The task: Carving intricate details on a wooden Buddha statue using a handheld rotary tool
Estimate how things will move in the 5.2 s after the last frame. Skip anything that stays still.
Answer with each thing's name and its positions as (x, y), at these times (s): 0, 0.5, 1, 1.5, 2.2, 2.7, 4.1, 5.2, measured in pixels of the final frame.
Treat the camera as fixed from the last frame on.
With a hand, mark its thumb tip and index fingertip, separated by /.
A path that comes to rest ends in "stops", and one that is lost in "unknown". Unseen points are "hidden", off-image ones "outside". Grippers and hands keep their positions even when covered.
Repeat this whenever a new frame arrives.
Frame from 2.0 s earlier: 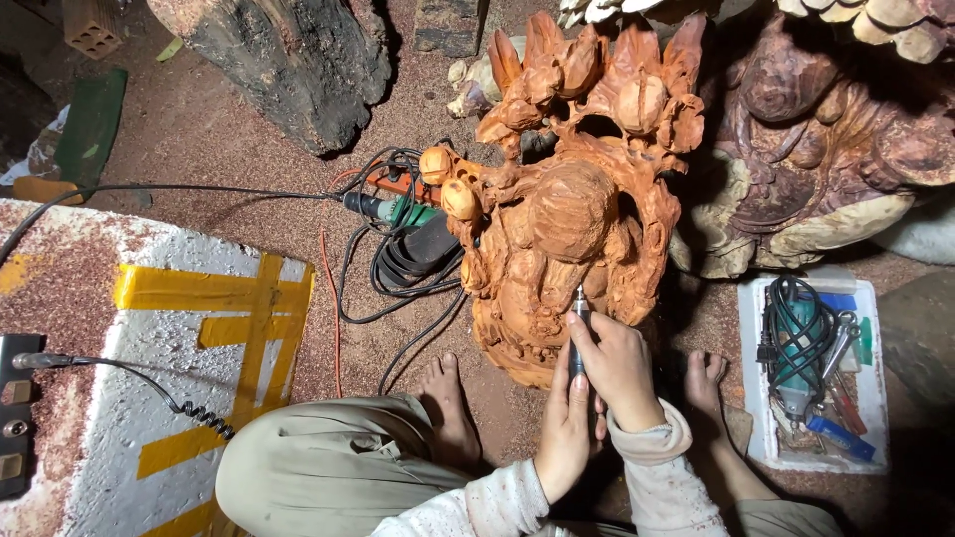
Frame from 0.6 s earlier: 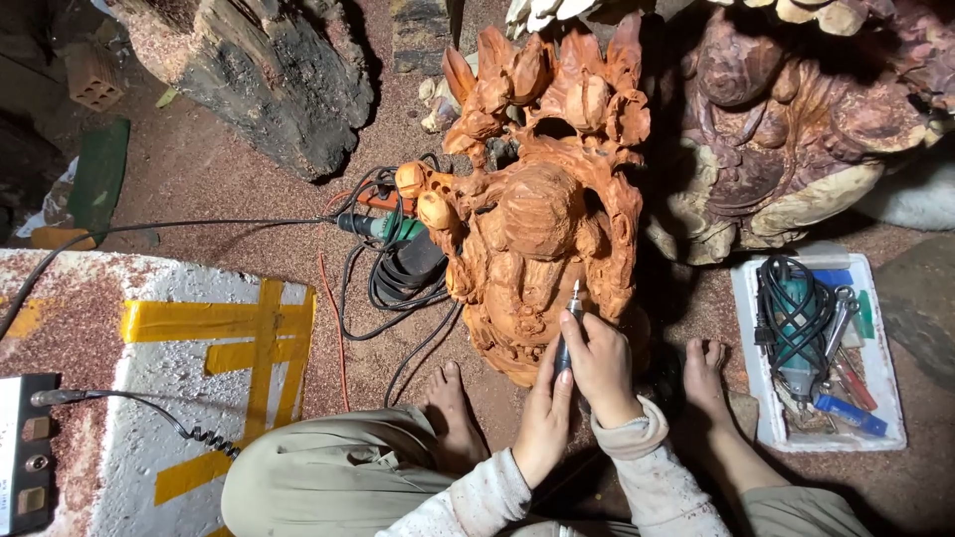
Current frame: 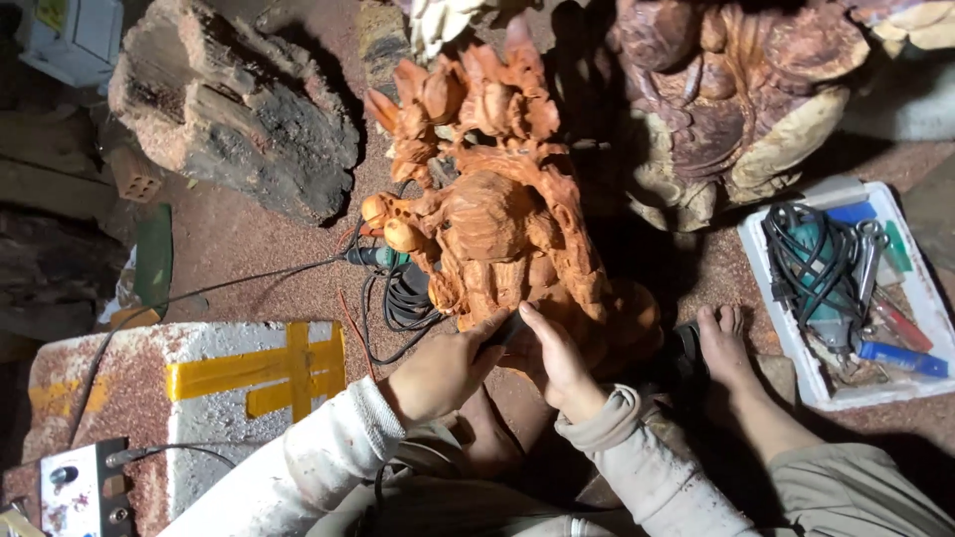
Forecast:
handheld rotary carving tool: (504, 331) (510, 327) (518, 327) (520, 333) (524, 331) (516, 340) (512, 350) (515, 333)
left hand: (500, 351)/(509, 316) (514, 349)/(518, 315) (513, 350)/(508, 299) (519, 360)/(514, 308) (527, 356)/(518, 306) (516, 366)/(513, 313) (514, 383)/(502, 325) (500, 371)/(506, 311)
right hand: (527, 308)/(518, 328) (534, 300)/(511, 322) (544, 299)/(518, 321) (540, 312)/(516, 308) (546, 310)/(527, 298) (533, 311)/(521, 341) (527, 318)/(506, 329) (536, 312)/(517, 324)

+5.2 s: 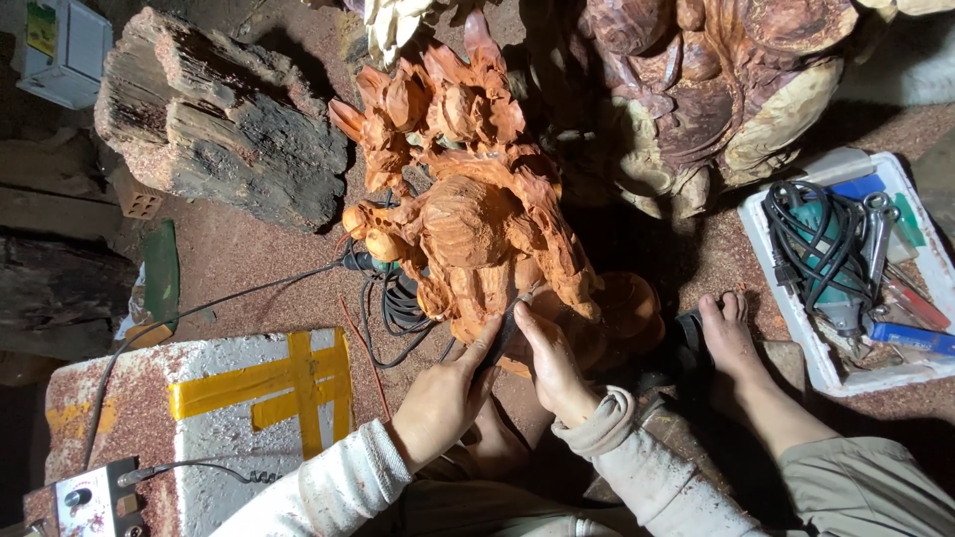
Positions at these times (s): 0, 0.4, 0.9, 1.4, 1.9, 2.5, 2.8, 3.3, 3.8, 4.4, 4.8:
handheld rotary carving tool: (501, 334) (501, 338) (506, 337) (507, 340) (513, 336) (520, 334) (521, 334) (538, 363) (519, 287) (517, 272) (524, 271)
left hand: (488, 374)/(490, 313) (496, 372)/(491, 315) (501, 374)/(495, 314) (503, 373)/(496, 316) (512, 368)/(500, 314) (518, 367)/(505, 312) (522, 371)/(506, 312) (557, 407)/(526, 354) (600, 305)/(601, 273) (619, 273)/(613, 237) (627, 285)/(615, 247)
right hand: (522, 312)/(504, 325) (525, 314)/(504, 312) (524, 307)/(509, 332) (528, 314)/(508, 306) (530, 303)/(519, 337) (537, 305)/(514, 317) (540, 310)/(525, 297) (526, 341)/(529, 362) (489, 300)/(485, 273) (499, 289)/(517, 263) (513, 284)/(532, 261)

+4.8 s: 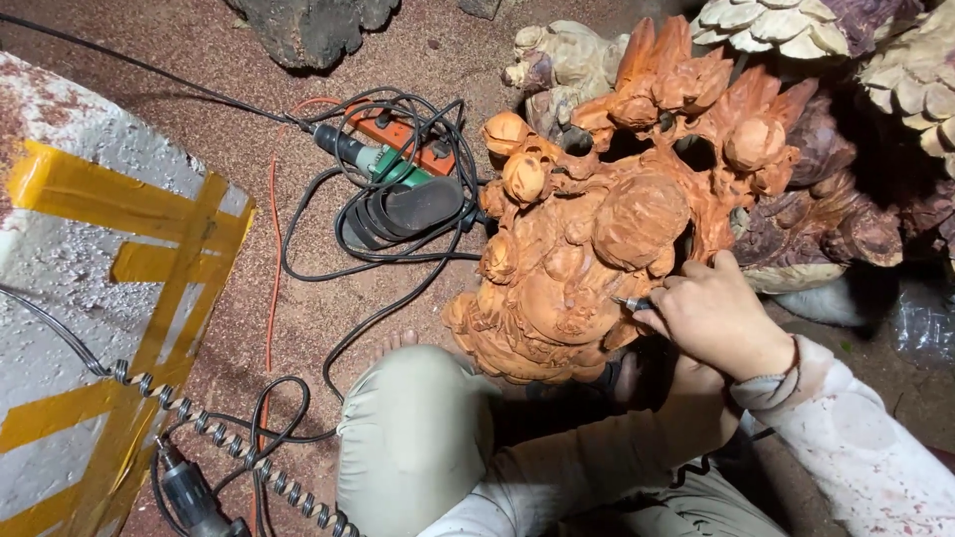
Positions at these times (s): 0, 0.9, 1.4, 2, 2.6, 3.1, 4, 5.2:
left hand: (762, 383)/(761, 347) (756, 399)/(755, 354) (742, 356)/(749, 322) (760, 325)/(792, 301) (757, 335)/(789, 311) (753, 350)/(782, 336) (762, 342)/(777, 315) (766, 326)/(773, 301)
right hand: (645, 315)/(667, 306) (647, 316)/(672, 313) (653, 313)/(683, 312) (658, 307)/(684, 302) (656, 306)/(676, 300) (659, 312)/(686, 312) (665, 312)/(690, 308) (664, 298)/(684, 298)

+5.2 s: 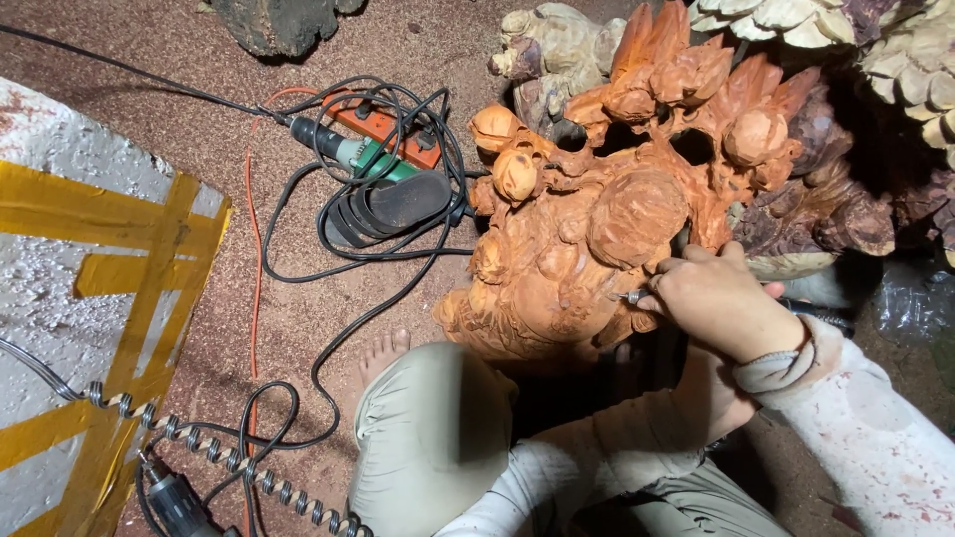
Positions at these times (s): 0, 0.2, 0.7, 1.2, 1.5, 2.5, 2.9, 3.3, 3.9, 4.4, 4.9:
handheld rotary carving tool: (642, 298) (639, 303) (629, 378) (608, 368) (603, 368) (598, 360) (595, 359) (596, 357) (589, 370) (581, 363) (595, 362)
left hand: (748, 329)/(754, 302) (741, 335)/(738, 304) (651, 419)/(644, 367) (624, 395)/(612, 389) (615, 397)/(613, 384) (602, 395)/(591, 382) (593, 389)/(578, 372) (600, 390)/(587, 375) (593, 406)/(579, 390) (600, 399)/(583, 359) (626, 398)/(622, 351)
right hand: (645, 301)/(665, 300) (646, 302)/(667, 305) (627, 365)/(632, 372) (620, 350)/(620, 372) (613, 346)/(610, 369) (616, 339)/(605, 366) (623, 333)/(609, 370) (616, 334)/(603, 363) (608, 349)/(590, 370) (596, 337)/(575, 350) (605, 335)/(577, 352)

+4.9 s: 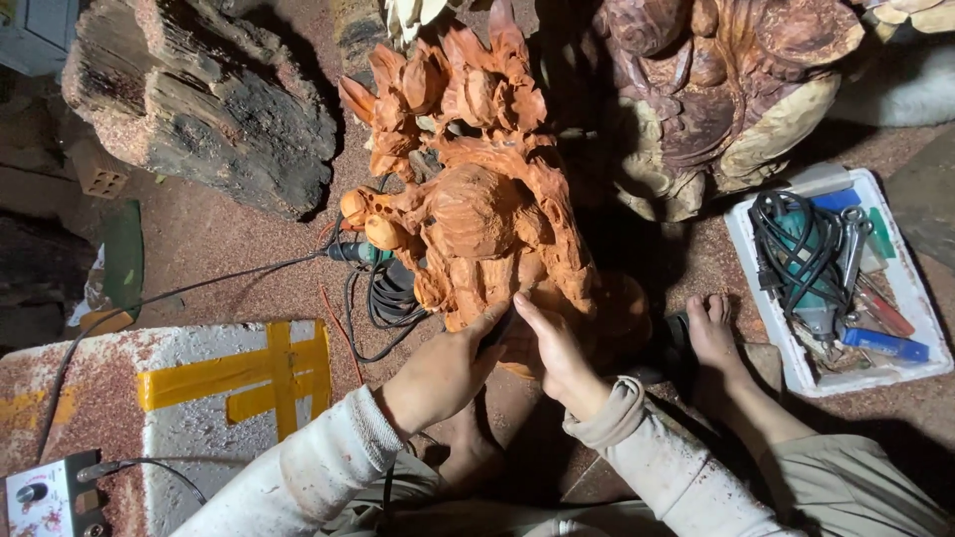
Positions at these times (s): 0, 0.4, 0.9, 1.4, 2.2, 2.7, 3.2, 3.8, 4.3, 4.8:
left hand: (499, 351)/(507, 309) (498, 351)/(508, 303) (495, 349)/(491, 291) (498, 352)/(493, 291) (502, 358)/(489, 298) (505, 352)/(500, 291) (511, 348)/(516, 291) (509, 352)/(497, 295) (508, 341)/(498, 282) (507, 341)/(496, 285)
right hand: (518, 296)/(511, 322) (527, 295)/(515, 311) (518, 294)/(499, 290) (523, 293)/(513, 325) (512, 298)/(498, 321) (522, 294)/(524, 331) (533, 289)/(516, 309) (520, 294)/(512, 323) (523, 282)/(523, 319) (523, 281)/(509, 314)

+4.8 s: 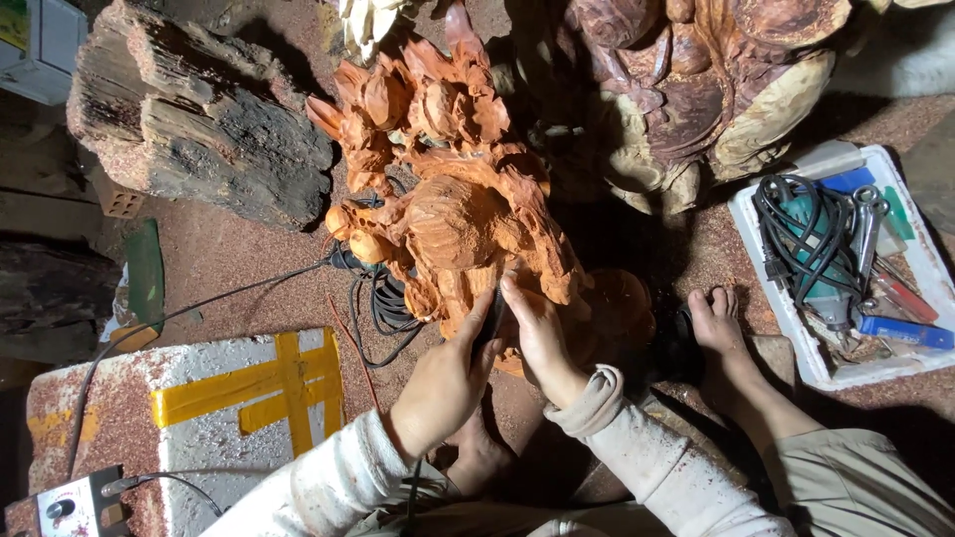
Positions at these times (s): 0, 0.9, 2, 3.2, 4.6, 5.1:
handheld rotary carving tool: (491, 316) (500, 347) (488, 331) (502, 331) (494, 280) (510, 273)
left hand: (493, 346)/(481, 291) (504, 374)/(492, 321) (481, 352)/(487, 307) (499, 356)/(489, 304) (568, 308)/(564, 275) (560, 297)/(559, 260)
right hand: (510, 285)/(500, 318) (513, 316)/(506, 339) (513, 298)/(504, 318) (523, 304)/(505, 310) (493, 290)/(507, 264) (520, 281)/(539, 252)

